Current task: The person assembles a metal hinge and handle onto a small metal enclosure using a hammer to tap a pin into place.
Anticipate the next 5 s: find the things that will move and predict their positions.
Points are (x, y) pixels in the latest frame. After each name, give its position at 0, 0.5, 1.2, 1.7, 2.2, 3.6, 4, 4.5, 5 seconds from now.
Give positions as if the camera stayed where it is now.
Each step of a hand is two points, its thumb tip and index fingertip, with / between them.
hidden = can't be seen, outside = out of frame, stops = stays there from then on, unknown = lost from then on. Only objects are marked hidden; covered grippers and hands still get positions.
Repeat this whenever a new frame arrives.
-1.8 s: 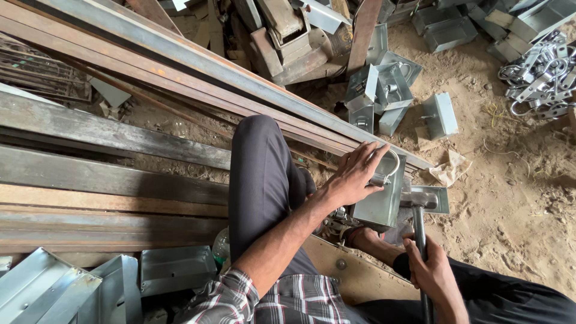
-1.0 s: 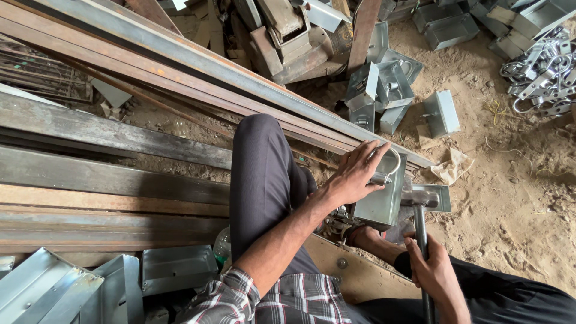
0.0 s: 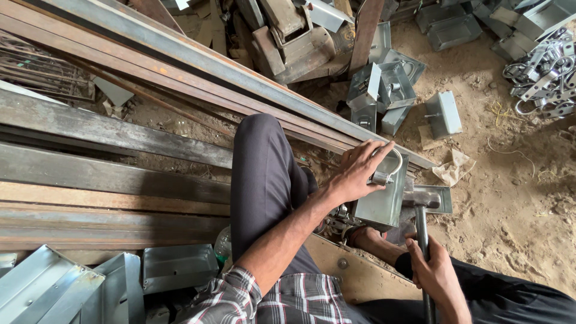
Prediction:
left hand: (383, 192)/(391, 142) (383, 190)/(389, 149) (377, 192)/(376, 176) stops

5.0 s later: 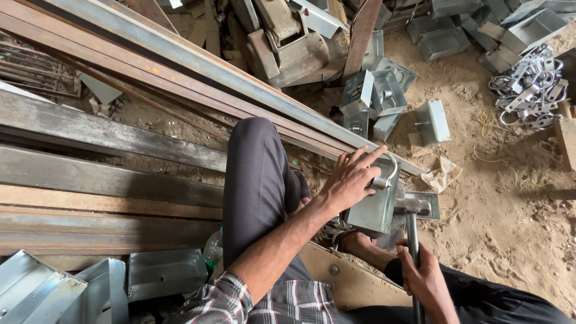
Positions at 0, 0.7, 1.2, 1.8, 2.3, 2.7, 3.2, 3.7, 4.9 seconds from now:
steel hammer: (411, 228) (412, 228) (411, 228) (411, 227) (414, 224) (428, 222) (412, 206) (408, 213) (417, 227)
right hand: (399, 248)/(395, 245) (399, 248)/(396, 245) (397, 244)/(395, 245) (396, 244)/(395, 244) (401, 239)/(397, 246) (419, 235)/(412, 242) (399, 228)/(404, 233) (395, 233)/(401, 231) (411, 241)/(401, 245)

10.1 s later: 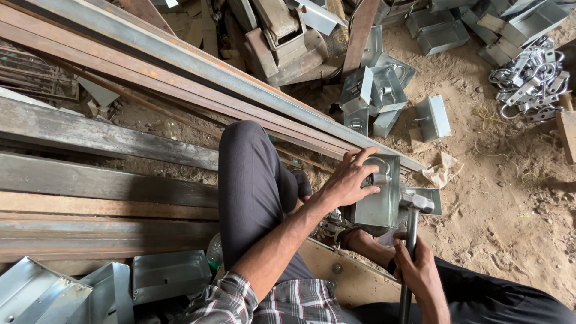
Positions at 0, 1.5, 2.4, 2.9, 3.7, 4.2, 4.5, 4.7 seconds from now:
short cylindrical steel punch: (379, 179) (379, 197) (377, 195) (376, 190) (376, 183) stops
left hand: (377, 194)/(376, 173) (371, 207)/(375, 192) (368, 199)/(378, 187) (367, 197)/(378, 185) (374, 194)/(385, 165) (372, 194)/(369, 179) stops

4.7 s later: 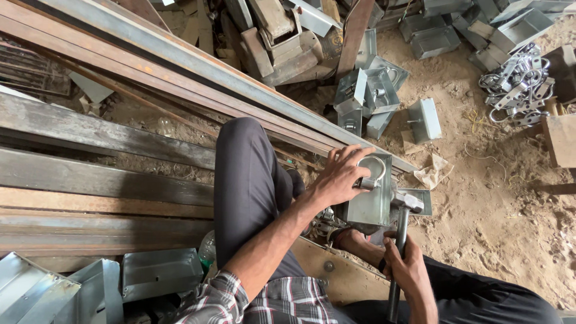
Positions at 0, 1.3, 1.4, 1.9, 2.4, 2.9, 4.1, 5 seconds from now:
metal ring handle: (372, 168) (374, 162) (373, 163) (374, 164) (374, 166) (371, 169) (371, 158) (372, 155)
short cylindrical steel punch: (366, 184) (371, 178) (371, 179) (369, 180) (367, 182) (367, 183) (364, 172) (369, 172)

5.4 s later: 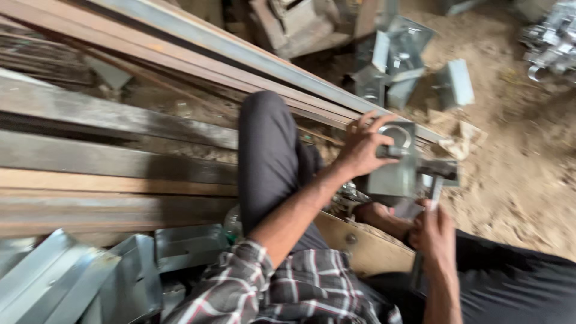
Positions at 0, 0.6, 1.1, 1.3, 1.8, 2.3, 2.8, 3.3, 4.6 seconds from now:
steel hammer: (435, 192) (422, 169) (451, 171) (437, 175) (424, 179) (424, 175) (459, 205) (452, 212) (458, 212)
short cylindrical steel punch: (390, 152) (394, 156) (390, 156) (394, 155) (399, 156) (397, 156) (406, 162) (397, 141) (399, 147)
left hand: (395, 166)/(389, 151) (401, 168)/(396, 155) (393, 165)/(387, 152) (394, 163)/(384, 155) (391, 154)/(388, 155) (399, 166)/(391, 156) (398, 164)/(402, 153) (409, 152)/(405, 137) (403, 157)/(405, 136)
right hand: (417, 201)/(410, 210) (417, 189)/(418, 190) (440, 187)/(439, 194) (423, 192)/(426, 192) (412, 193)/(419, 193) (415, 191)/(420, 194) (450, 216)/(439, 215) (445, 218)/(434, 217) (454, 217)/(441, 216)

